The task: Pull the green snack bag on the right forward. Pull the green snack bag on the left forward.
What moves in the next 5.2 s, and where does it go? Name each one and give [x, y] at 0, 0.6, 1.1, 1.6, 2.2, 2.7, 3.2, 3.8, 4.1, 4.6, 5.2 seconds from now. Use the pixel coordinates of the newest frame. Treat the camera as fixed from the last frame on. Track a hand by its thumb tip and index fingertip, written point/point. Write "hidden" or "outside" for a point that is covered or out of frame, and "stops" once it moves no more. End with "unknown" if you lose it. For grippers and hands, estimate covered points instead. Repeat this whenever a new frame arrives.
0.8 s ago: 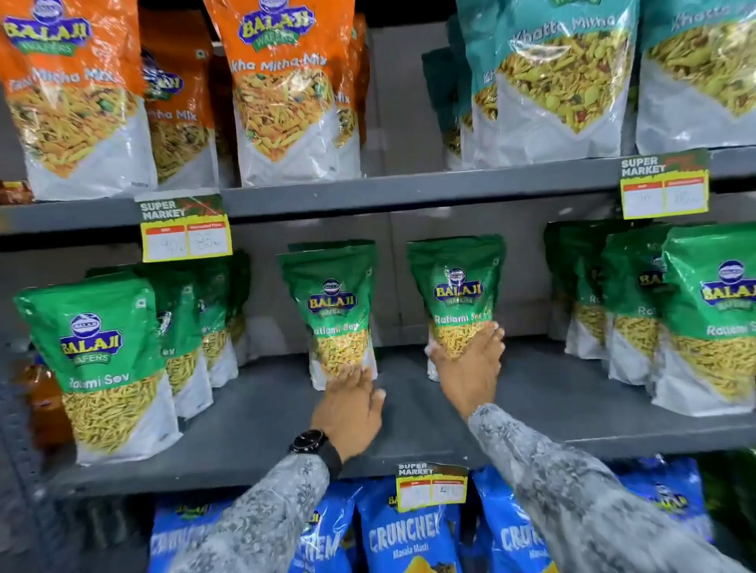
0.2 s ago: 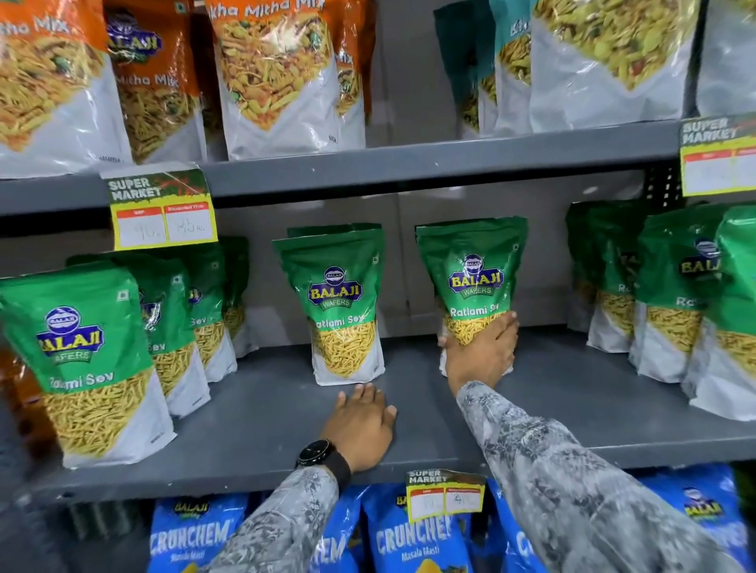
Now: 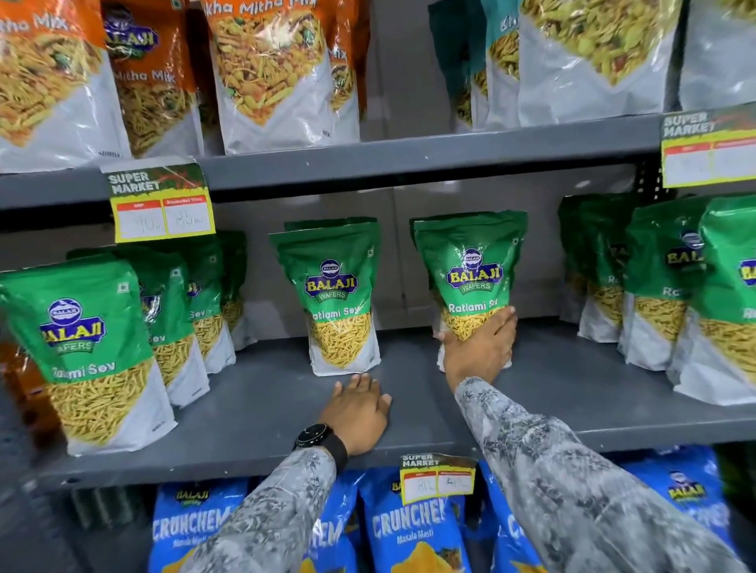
green Ratlami Sev snack bag: [472, 289] [501, 308] [527, 324] [531, 328] [535, 329] [525, 323] stops
left hand: [385, 394]/[376, 381] [385, 396]/[375, 388] [384, 396]/[374, 395] [383, 396]/[373, 396] [384, 395]/[375, 395] [384, 396]/[375, 386] [384, 396]/[375, 385] [360, 386]/[352, 370] [286, 390]/[280, 377] [270, 394]/[270, 391] [269, 393]/[270, 382]
right hand: [442, 335]/[513, 316] [466, 362]/[556, 341] [483, 387]/[587, 359] [481, 388]/[602, 360] [486, 424]/[611, 397] [493, 393]/[580, 360] [489, 384]/[573, 351] [486, 376]/[582, 350] [393, 364]/[476, 324] [287, 339]/[371, 322] [295, 353]/[372, 329]

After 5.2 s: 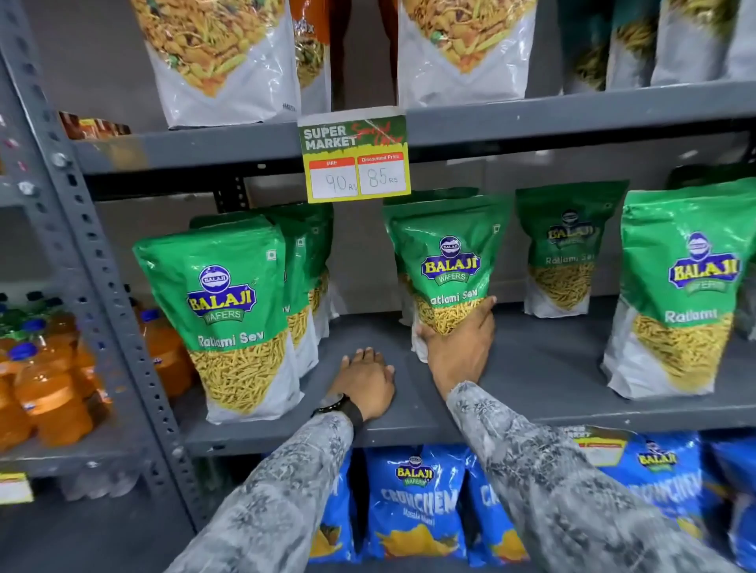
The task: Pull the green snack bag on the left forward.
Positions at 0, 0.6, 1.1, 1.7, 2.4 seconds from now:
green Ratlami Sev snack bag: [449, 280] [466, 310] [471, 316] [472, 316] [463, 307]
right hand: [416, 326]/[496, 302] [430, 372]/[530, 336] [431, 381]/[539, 346] [468, 411]/[568, 362] [437, 383]/[517, 342]

